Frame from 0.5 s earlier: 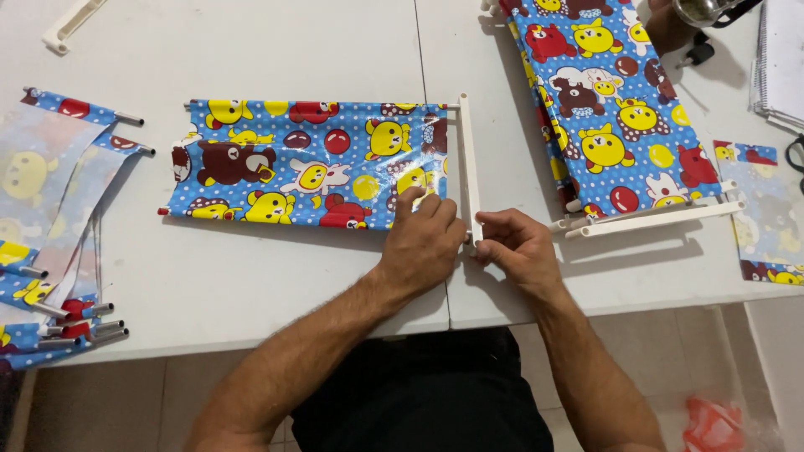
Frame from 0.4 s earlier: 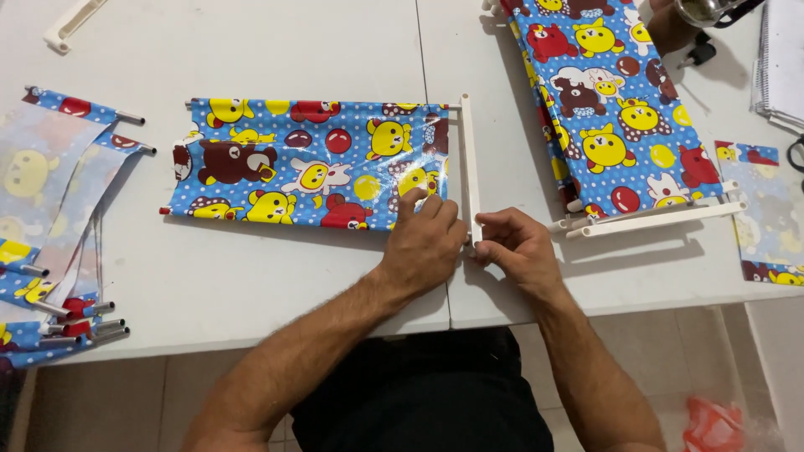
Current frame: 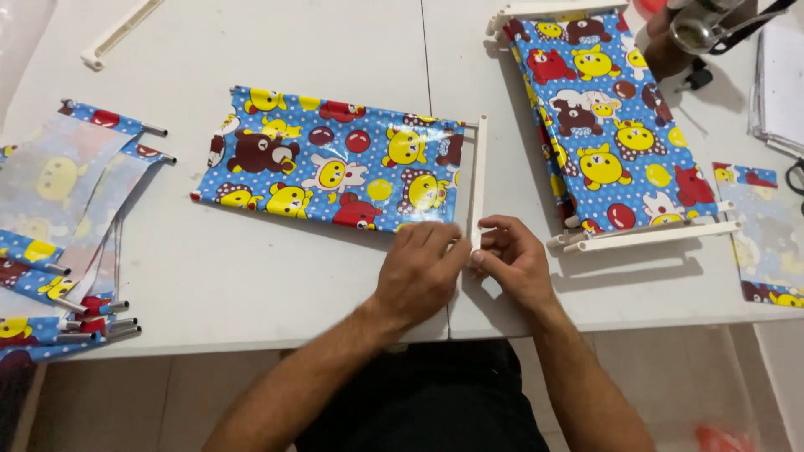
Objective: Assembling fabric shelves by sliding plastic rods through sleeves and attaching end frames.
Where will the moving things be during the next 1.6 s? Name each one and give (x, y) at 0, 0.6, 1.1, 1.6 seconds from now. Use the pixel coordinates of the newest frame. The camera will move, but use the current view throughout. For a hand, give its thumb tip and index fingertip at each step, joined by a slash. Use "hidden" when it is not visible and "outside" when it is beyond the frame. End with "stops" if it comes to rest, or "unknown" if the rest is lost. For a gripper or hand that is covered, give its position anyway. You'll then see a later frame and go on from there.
blue cartoon fabric shelf with rods and white end frame: (339, 166) (313, 96) (445, 84) (448, 91)
left hand: (468, 253)/(459, 254) (369, 227)/(359, 204) (345, 215)/(347, 220) (352, 210)/(349, 217)
right hand: (475, 254)/(483, 222) (459, 242)/(476, 213) (470, 179)/(478, 189) (467, 184)/(480, 201)

